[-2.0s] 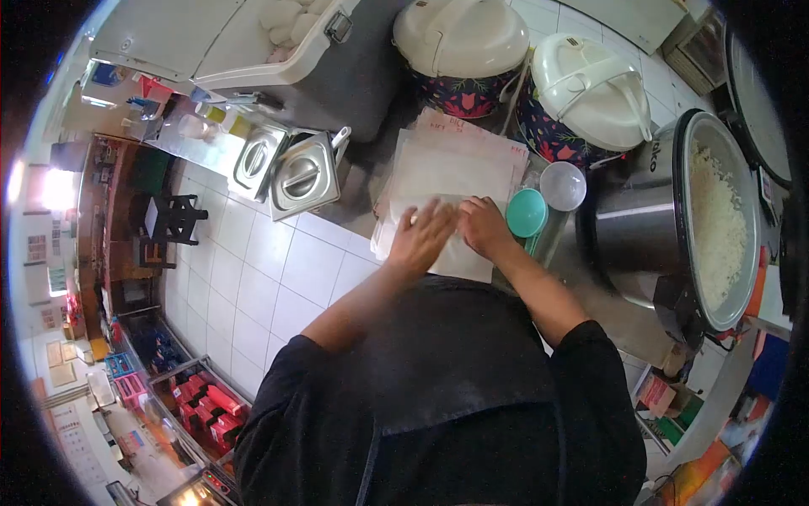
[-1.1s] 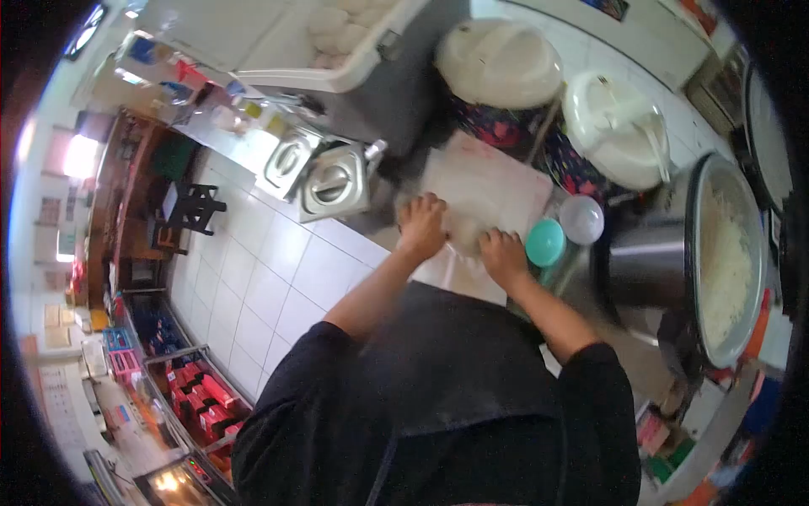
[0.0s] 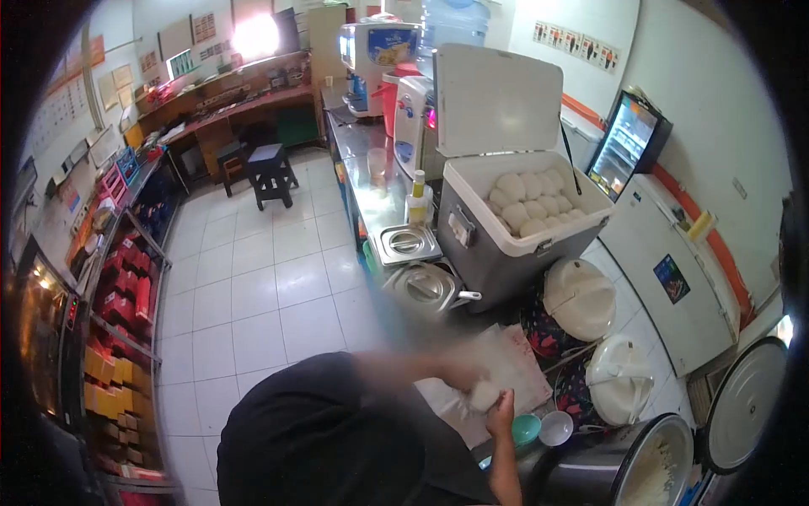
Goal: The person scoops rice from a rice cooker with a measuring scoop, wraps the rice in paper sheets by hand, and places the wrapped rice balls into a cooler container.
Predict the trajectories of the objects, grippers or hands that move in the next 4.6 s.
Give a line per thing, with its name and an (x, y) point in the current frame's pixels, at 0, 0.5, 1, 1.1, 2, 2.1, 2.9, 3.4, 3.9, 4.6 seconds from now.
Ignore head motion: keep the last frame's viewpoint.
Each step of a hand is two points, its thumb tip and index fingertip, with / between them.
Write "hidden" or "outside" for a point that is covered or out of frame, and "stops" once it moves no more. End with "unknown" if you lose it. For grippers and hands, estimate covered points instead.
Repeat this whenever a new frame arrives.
teal measuring scoop: (525, 429) (525, 429) (525, 429) (525, 429) (525, 429) (525, 429) (525, 429) (525, 429) (521, 439) (681, 487)
paper-wrapped rice ball: (484, 395) (482, 435) (516, 395) (517, 382) (572, 194) (569, 196) (567, 193) hidden hidden hidden
left hand: (468, 391)/(486, 381) (473, 445)/(508, 427) (503, 399)/(523, 402) (500, 385)/(518, 389) (491, 190)/(492, 175) (491, 189)/(492, 175) (491, 193)/(493, 177) (490, 197)/(488, 188) (500, 209)/(500, 195) (543, 470)/(556, 471)
right hand: (495, 395)/(497, 394) (480, 412)/(483, 394) (515, 387)/(524, 364) (521, 376)/(527, 353) (574, 186)/(578, 190) (574, 190)/(578, 195) (559, 194)/(577, 191) (556, 169)/(570, 167) (496, 451)/(515, 456) outside/(691, 500)

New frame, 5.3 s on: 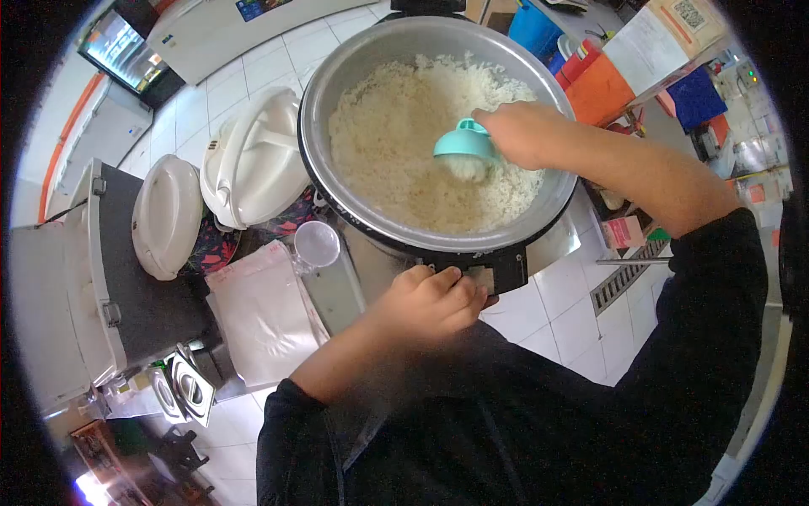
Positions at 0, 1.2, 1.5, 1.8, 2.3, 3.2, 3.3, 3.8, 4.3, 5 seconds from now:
teal measuring scoop: (463, 148) (454, 173) (310, 285) (271, 315) (258, 327) (308, 240) (321, 237) (325, 299) stops
left hand: (472, 292)/(481, 292) (319, 318)/(306, 306) (259, 354)/(237, 327) (260, 361)/(234, 328) (266, 357)/(231, 327) (276, 385)/(269, 364) (275, 384)/(272, 369) stops
right hand: (507, 140)/(486, 123) (502, 220)/(488, 216) (329, 337)/(327, 333) (286, 331)/(272, 313) (257, 345)/(240, 326) (289, 272)/(289, 259) (308, 267)/(303, 254) (298, 350)/(292, 338) (315, 375)/(306, 367) (312, 365)/(317, 360)

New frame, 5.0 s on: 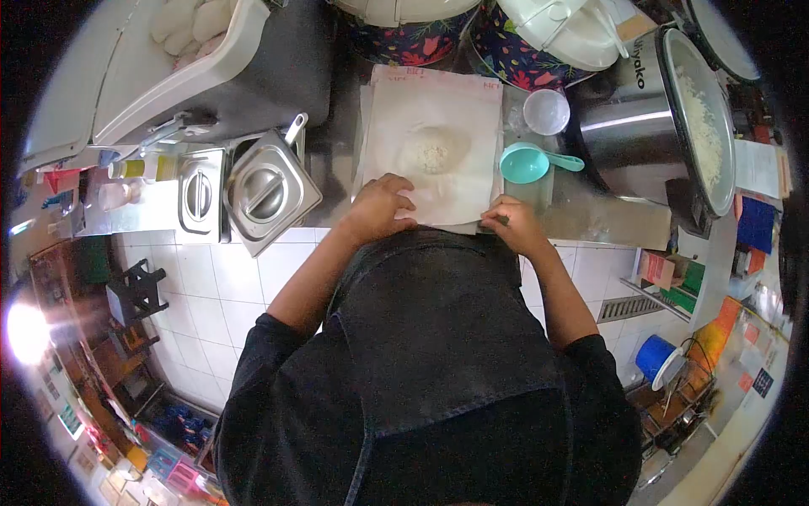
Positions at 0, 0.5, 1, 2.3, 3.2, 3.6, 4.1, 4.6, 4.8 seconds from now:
paper sheet wrapping a rice ball: (432, 149) (433, 148) (431, 146) (432, 148) (432, 148) (433, 148) (432, 148) (433, 155) (432, 167)
left hand: (411, 222)/(409, 212) (408, 218)/(408, 213) (408, 215)/(409, 212) (408, 220)/(406, 212) (407, 217)/(404, 214) (406, 217)/(403, 215) (409, 199)/(406, 191) (384, 208)/(384, 206) (381, 197)/(382, 201)
right hand: (485, 222)/(488, 219) (487, 218)/(494, 217) (492, 219)/(497, 214) (472, 227)/(472, 220) (474, 221)/(475, 219) (474, 222)/(475, 219) (461, 212)/(463, 196) (474, 215)/(477, 215) (488, 208)/(488, 210)

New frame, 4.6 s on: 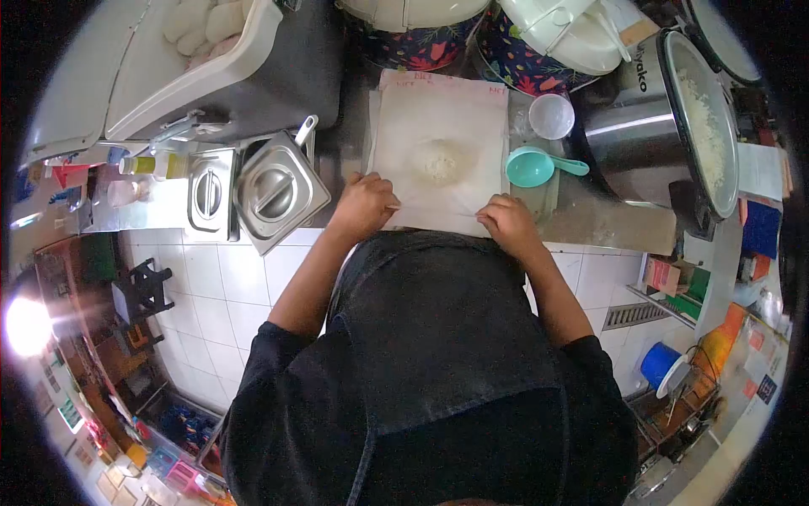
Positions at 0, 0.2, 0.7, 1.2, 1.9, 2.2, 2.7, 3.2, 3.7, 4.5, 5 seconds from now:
paper sheet wrapping a rice ball: (440, 158) (439, 170) (440, 172) (436, 176) (440, 175) (438, 175) (438, 174) (437, 170) (527, 263) (186, 119) outside
left hand: (391, 209)/(391, 207) (389, 198)/(390, 202) (408, 184)/(418, 169) (421, 204)/(440, 182) (406, 187)/(408, 185) (407, 182)/(405, 179) (412, 181)/(413, 175) (417, 161)/(426, 147) (532, 285)/(562, 234) (148, 172)/(120, 142) (130, 101)/(120, 95)
right hand: (480, 218)/(483, 217) (494, 211)/(494, 213) (477, 158)/(474, 140) (454, 157)/(454, 152) (464, 179)/(468, 166) (464, 182)/(466, 175) (462, 180)/(463, 179) (460, 169)/(458, 160) (516, 246)/(492, 232) (174, 134)/(184, 62) outside

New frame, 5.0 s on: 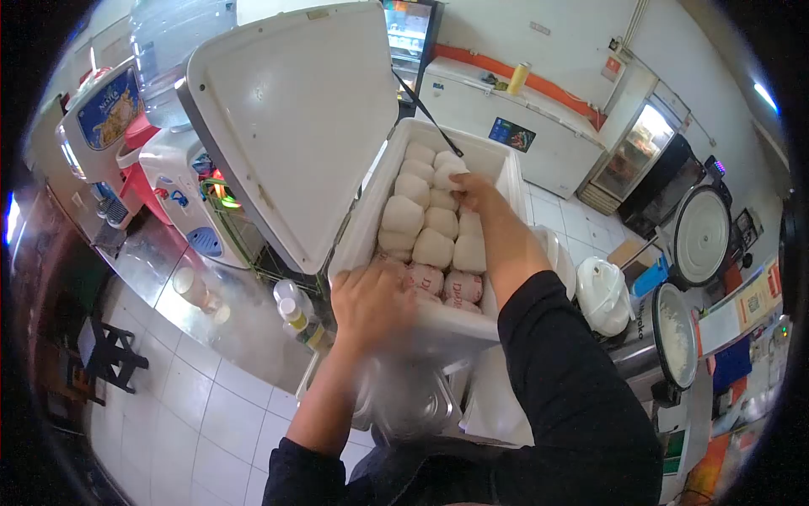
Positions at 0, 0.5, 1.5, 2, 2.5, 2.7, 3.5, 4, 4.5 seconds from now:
teal measuring scoop: (568, 392) (568, 392) (568, 392) (563, 393) (697, 353) (692, 330) (657, 351) (664, 365) (692, 344)
mound of cooked rice: hidden hidden hidden hidden hidden hidden hidden (661, 369) (687, 342)
left hand: (407, 290)/(394, 271) (409, 290)/(394, 272) (408, 285)/(398, 271) (535, 387)/(526, 373) (635, 383)/(638, 373) (680, 364)/(674, 345) (678, 369)/(676, 337) (683, 365)/(679, 338) (677, 364)/(672, 338)
right hand: (446, 175)/(452, 174) (455, 181)/(460, 180) (542, 241)/(540, 224) (582, 403)/(582, 392) (694, 375)/(705, 360) (696, 342)/(700, 332) (671, 360)/(666, 353) (677, 372)/(672, 366) (695, 358)/(692, 361)

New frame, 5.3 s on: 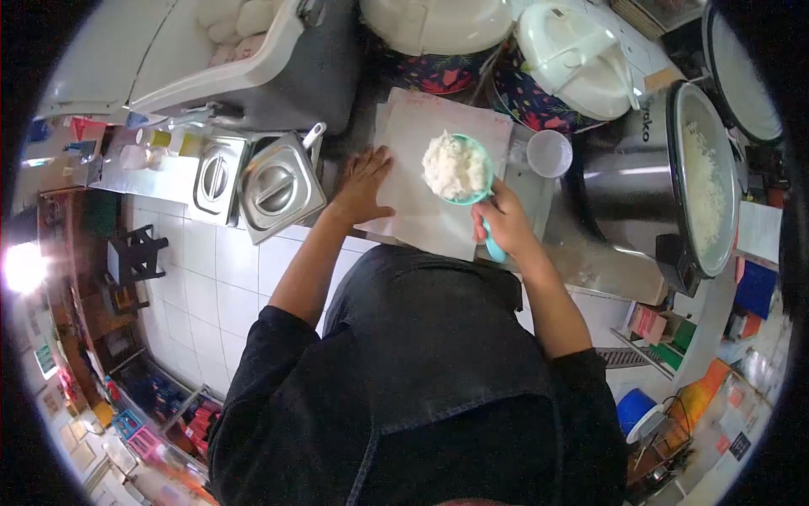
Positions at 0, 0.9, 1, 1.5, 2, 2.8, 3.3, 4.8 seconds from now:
teal measuring scoop: (460, 170) (419, 173) (419, 173) (553, 157) (523, 188) (515, 199) (552, 169) (561, 172)
mound of cooked rice: (453, 167) (439, 175) (438, 176) (432, 180) (432, 180) (432, 180) (432, 180) (439, 197)
left hand: (388, 212)/(389, 159) (393, 215)/(391, 157) (394, 215)/(391, 157) (401, 248)/(412, 218) (401, 241)/(404, 229) (397, 241)/(402, 228) (398, 241)/(402, 229) (384, 225)/(378, 222)
right hand: (475, 202)/(471, 182) (413, 191)/(422, 157) (413, 189)/(424, 155) (539, 169)/(557, 158) (473, 243)/(476, 226) (538, 216)/(547, 198) (546, 215)/(554, 204) (478, 251)/(479, 251)

